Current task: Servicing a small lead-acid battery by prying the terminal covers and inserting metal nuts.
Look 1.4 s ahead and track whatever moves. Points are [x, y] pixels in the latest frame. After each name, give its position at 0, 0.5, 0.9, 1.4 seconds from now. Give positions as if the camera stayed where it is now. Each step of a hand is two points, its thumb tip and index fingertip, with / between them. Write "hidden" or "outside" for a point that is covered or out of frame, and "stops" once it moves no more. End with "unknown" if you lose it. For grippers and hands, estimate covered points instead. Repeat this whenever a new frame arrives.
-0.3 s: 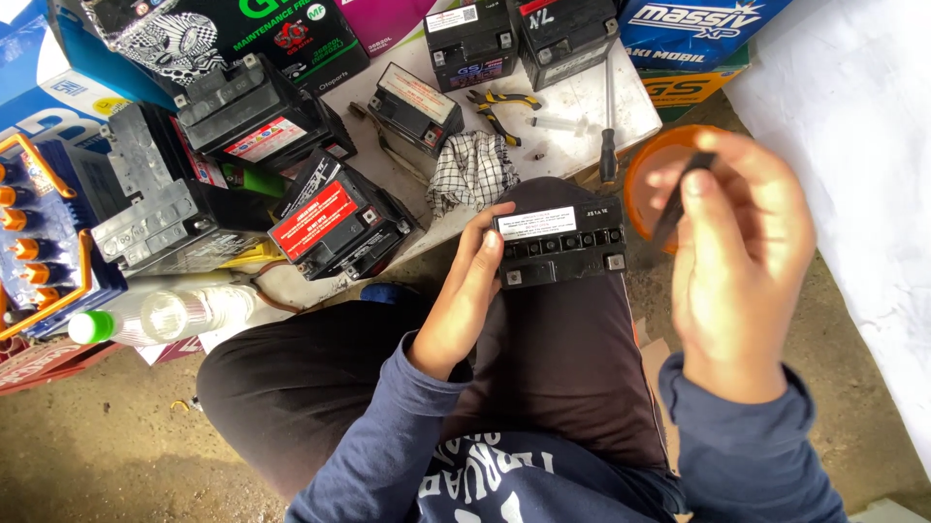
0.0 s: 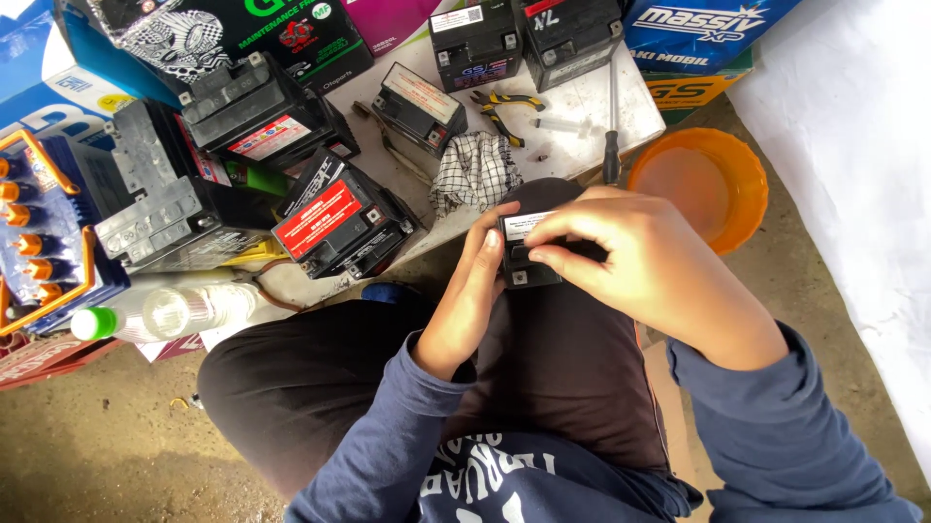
black plastic cell cover strip: [541, 251] [552, 255] [565, 250] [556, 253]
left hand: [495, 234]/[520, 209] [511, 248]/[513, 205] [514, 250]/[519, 213] [503, 252]/[511, 216]
right hand: [536, 254]/[529, 241] [527, 254]/[526, 241] [624, 229]/[613, 175] [603, 230]/[598, 192]

